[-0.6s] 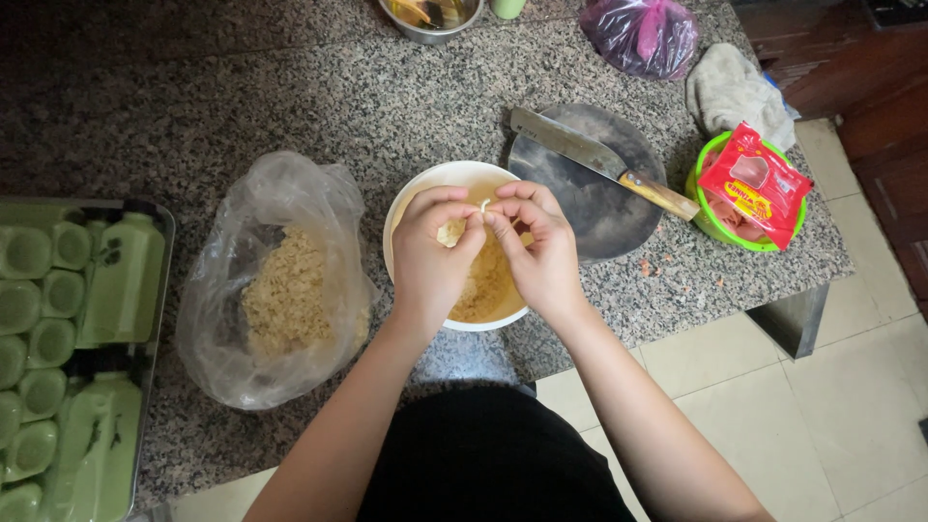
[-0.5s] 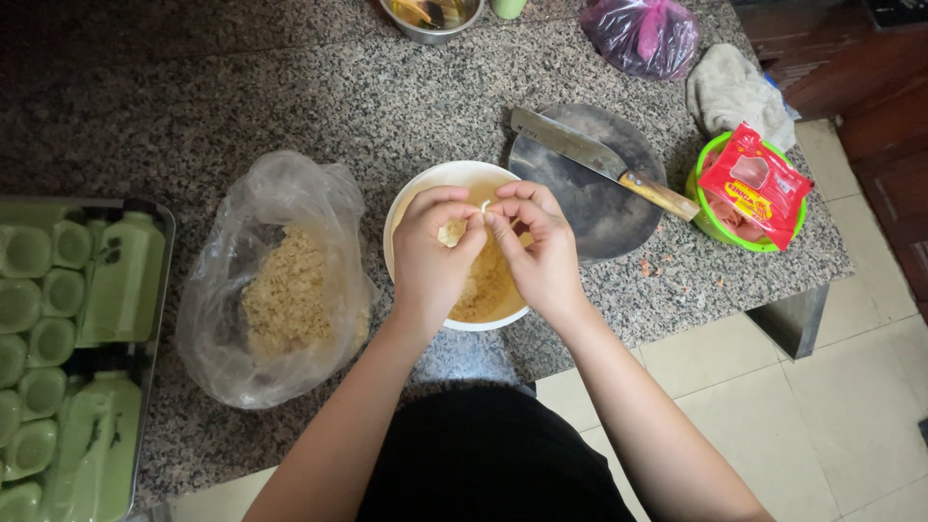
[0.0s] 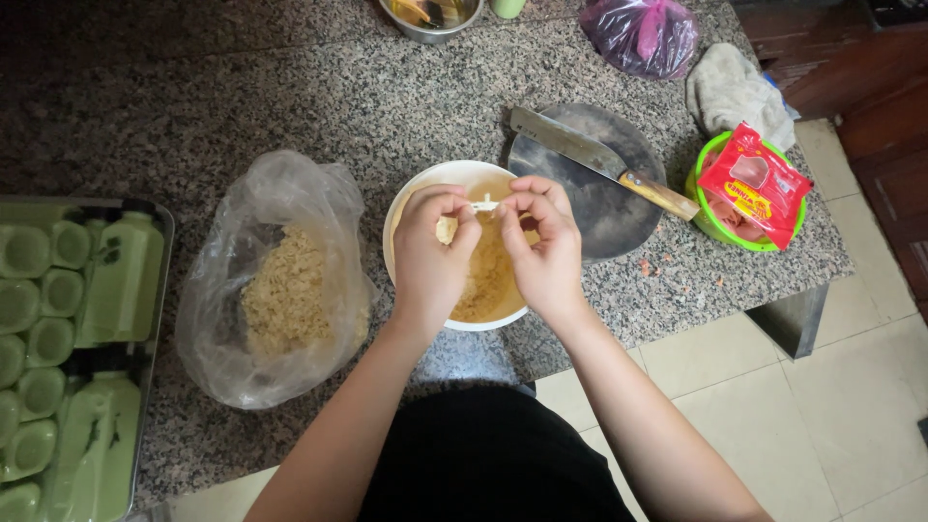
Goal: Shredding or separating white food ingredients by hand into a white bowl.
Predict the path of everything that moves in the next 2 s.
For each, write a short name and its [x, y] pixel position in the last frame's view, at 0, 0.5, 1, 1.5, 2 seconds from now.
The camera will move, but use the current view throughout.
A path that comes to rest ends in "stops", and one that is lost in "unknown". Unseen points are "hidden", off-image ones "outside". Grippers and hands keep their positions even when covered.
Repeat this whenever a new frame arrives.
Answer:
pale white food piece: [464, 219] [464, 218] [464, 223] [463, 219] [441, 228]

